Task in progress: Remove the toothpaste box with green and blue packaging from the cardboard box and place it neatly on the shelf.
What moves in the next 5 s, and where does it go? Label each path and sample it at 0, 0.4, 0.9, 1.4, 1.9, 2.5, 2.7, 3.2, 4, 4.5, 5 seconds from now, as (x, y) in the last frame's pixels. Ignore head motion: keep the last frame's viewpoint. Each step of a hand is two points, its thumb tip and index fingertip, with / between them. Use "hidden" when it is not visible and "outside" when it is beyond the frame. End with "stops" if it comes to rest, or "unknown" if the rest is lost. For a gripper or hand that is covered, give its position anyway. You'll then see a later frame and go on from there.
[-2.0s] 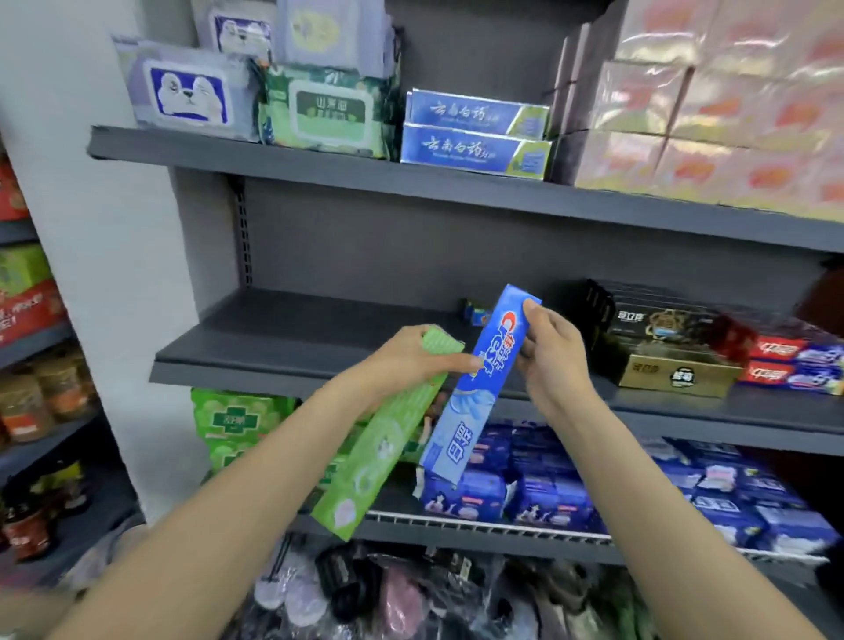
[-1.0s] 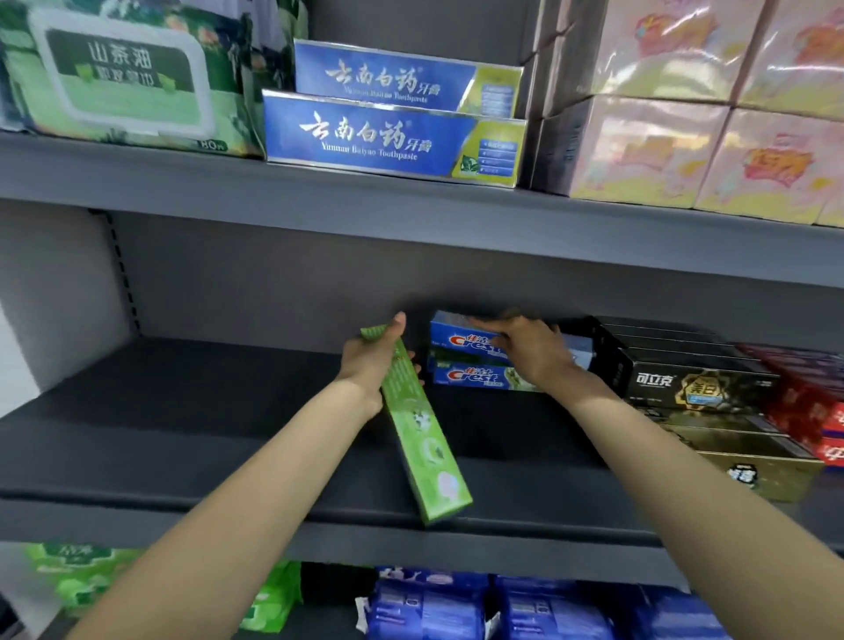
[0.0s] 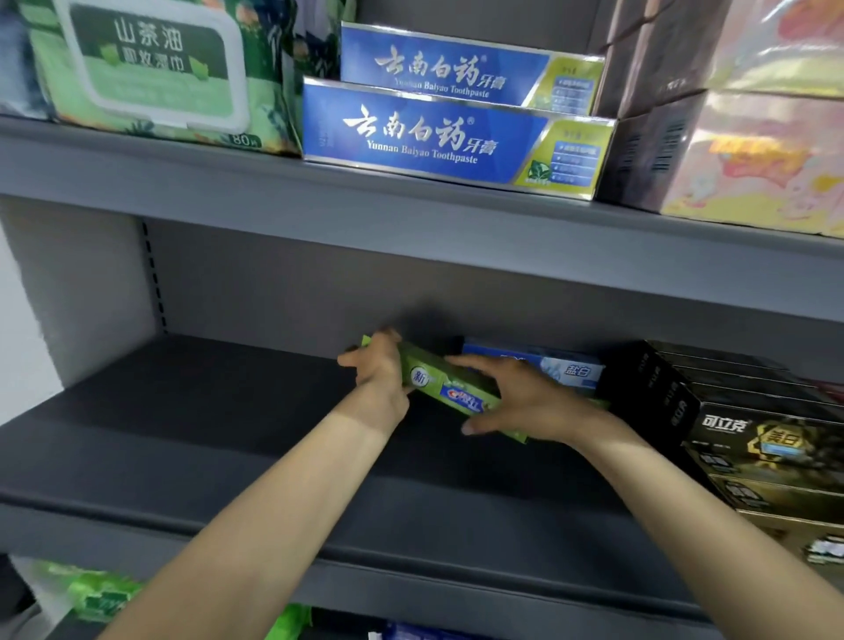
green and blue toothpaste box: (446, 388) (490, 386) (523, 403) (521, 408) (528, 412) stops
blue Crest toothpaste box: outside outside outside outside outside outside outside hidden outside (636, 524) (566, 381)
blue Crest toothpaste box: hidden hidden hidden hidden hidden hidden hidden hidden hidden outside (423, 465)
left hand: (392, 334)/(374, 344) (437, 341)/(422, 336) (480, 393)/(470, 386) (479, 407)/(479, 380) outside outside outside outside outside (411, 433)/(434, 489) (405, 312)/(435, 362)
right hand: (459, 430)/(441, 358) (507, 400)/(500, 391) (563, 400)/(553, 371) (558, 411)/(543, 391) outside/(375, 616) outside outside outside outside (572, 491)/(574, 483) (559, 356)/(565, 344)

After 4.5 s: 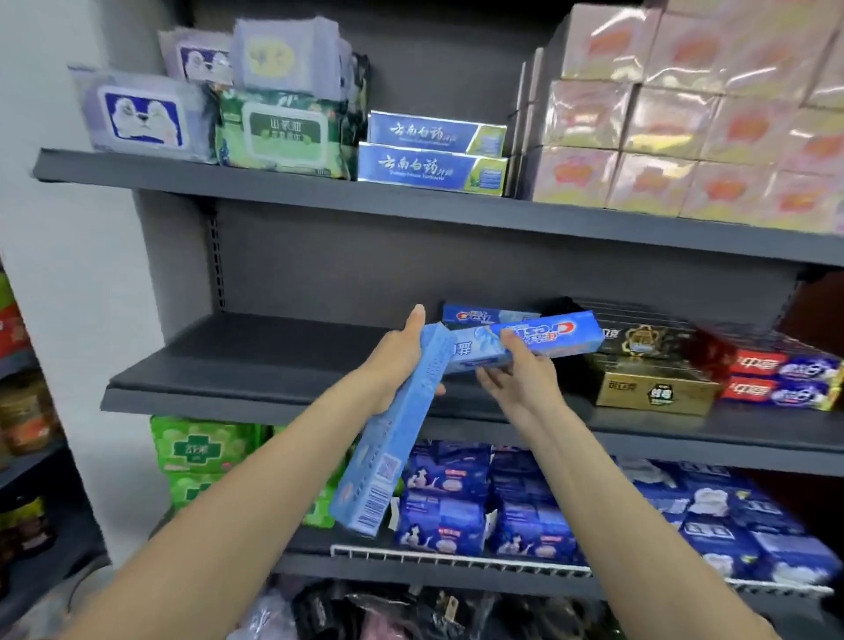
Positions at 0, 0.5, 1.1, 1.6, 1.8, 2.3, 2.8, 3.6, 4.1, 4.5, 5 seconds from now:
blue Crest toothpaste box: (525, 340) (507, 308) (496, 311) (485, 316) (498, 305) hidden hidden hidden hidden hidden hidden
blue Crest toothpaste box: (393, 429) (424, 348) (434, 328) (435, 328) (441, 315) (466, 310) (491, 319) (491, 328) stops
left hand: (420, 305)/(431, 348) (407, 269)/(427, 298) (398, 264)/(425, 283) (390, 266)/(413, 282) (388, 265)/(416, 275) (445, 286)/(444, 291) (478, 307)/(467, 303) (453, 319)/(456, 310) (344, 420)/(347, 422) outside outside
right hand: (497, 332)/(501, 335) (501, 293)/(507, 289) (495, 311)/(483, 291) (472, 312)/(471, 293) (449, 299)/(437, 325) (484, 328)/(485, 296) (508, 338)/(514, 304) (487, 324)/(481, 315) (375, 417)/(362, 415) outside outside

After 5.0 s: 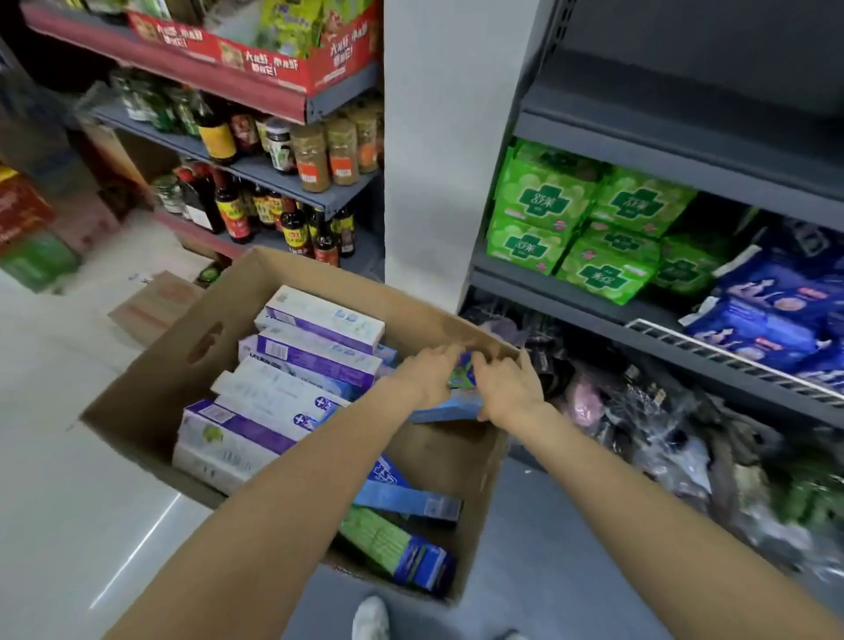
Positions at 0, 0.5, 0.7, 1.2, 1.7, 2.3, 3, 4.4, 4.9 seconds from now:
green and blue toothpaste box: (463, 371) (463, 371) (414, 371) (454, 377) (459, 314) outside outside outside outside
blue Crest toothpaste box: (446, 408) (457, 399) (463, 401) (452, 406) (524, 327) outside outside outside outside
left hand: (442, 386)/(458, 350) (435, 399)/(454, 368) (450, 417)/(459, 375) (441, 383)/(462, 358) (476, 309)/(467, 292) outside outside outside outside
right hand: (482, 406)/(477, 349) (473, 390)/(473, 376) (473, 402)/(475, 371) (476, 397)/(473, 363) (541, 295)/(558, 301) outside outside outside outside

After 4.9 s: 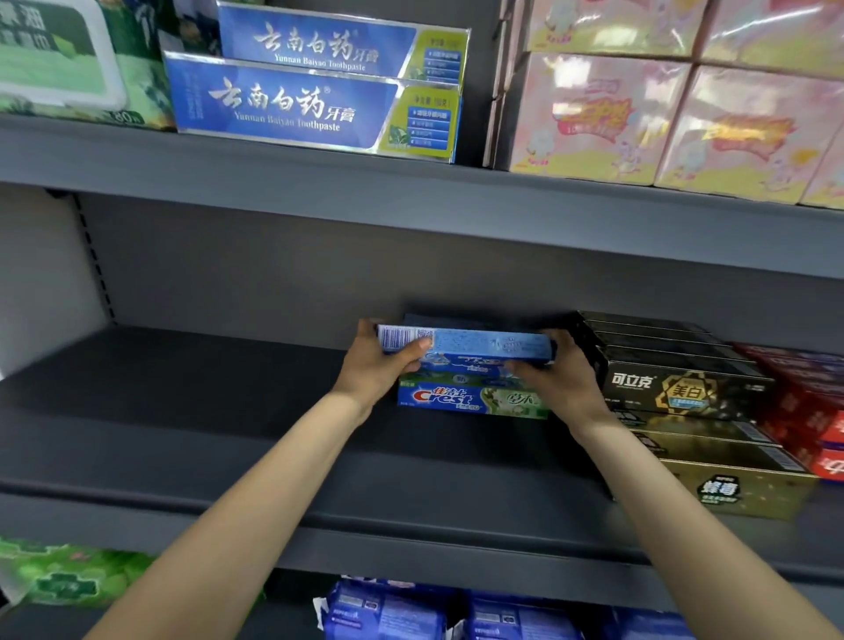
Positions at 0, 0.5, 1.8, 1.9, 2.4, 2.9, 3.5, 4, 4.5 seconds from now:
blue Crest toothpaste box: (466, 343) (498, 332) (460, 378) stops
left hand: (427, 338)/(403, 330) (447, 336)/(447, 380) (387, 422)/(394, 378) (357, 467)/(363, 432) outside unknown
right hand: (504, 361)/(530, 333) (497, 326)/(496, 316) (443, 388)/(433, 366) (425, 427)/(413, 407) outside outside unknown

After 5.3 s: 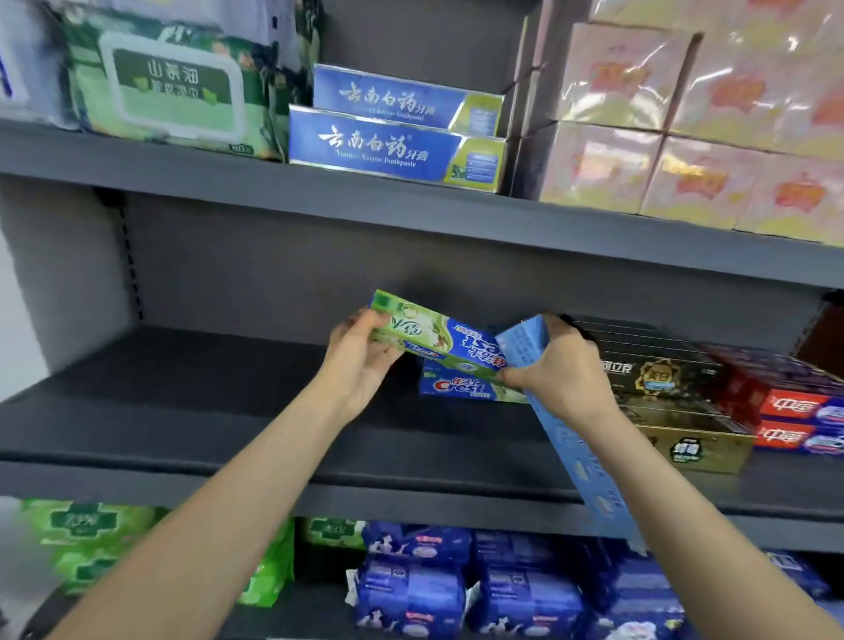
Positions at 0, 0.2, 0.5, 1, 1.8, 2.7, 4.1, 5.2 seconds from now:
green and blue toothpaste box: (442, 339) (455, 337) (415, 359) (471, 389) (464, 399) stops
blue Crest toothpaste box: (570, 435) (576, 406) (573, 391) (597, 404) (486, 356) (511, 334) (472, 369) (472, 369)
left hand: (393, 316)/(379, 314) (423, 328)/(419, 325) (439, 289)/(439, 293) (541, 394)/(545, 372) (480, 372)/(466, 369) (413, 333)/(412, 339) outside/(178, 637) unknown
right hand: (495, 372)/(528, 337) (509, 360)/(534, 319) (503, 329)/(534, 310) (565, 304)/(570, 309) (537, 309)/(536, 316) (501, 303)/(500, 279) outside/(211, 637) unknown

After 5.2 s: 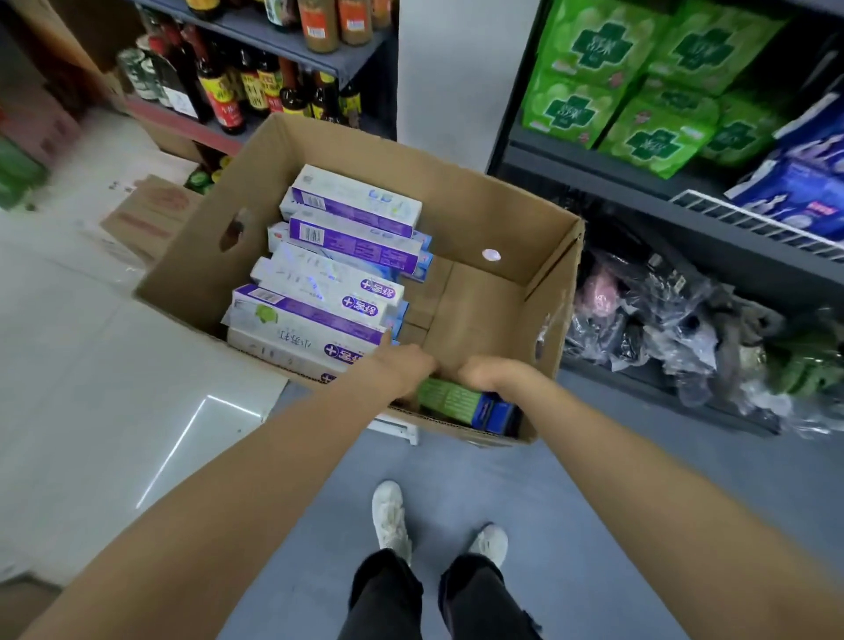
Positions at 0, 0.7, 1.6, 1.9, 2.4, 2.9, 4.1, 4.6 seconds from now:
green and blue toothpaste box: (446, 399) (505, 216) outside outside outside outside outside outside
blue Crest toothpaste box: (501, 414) (561, 234) outside outside outside outside outside outside
left hand: (409, 387)/(437, 370) (514, 204)/(514, 209) outside outside outside outside outside outside
right hand: (445, 372)/(455, 383) (567, 232)/(563, 233) outside outside outside outside outside outside

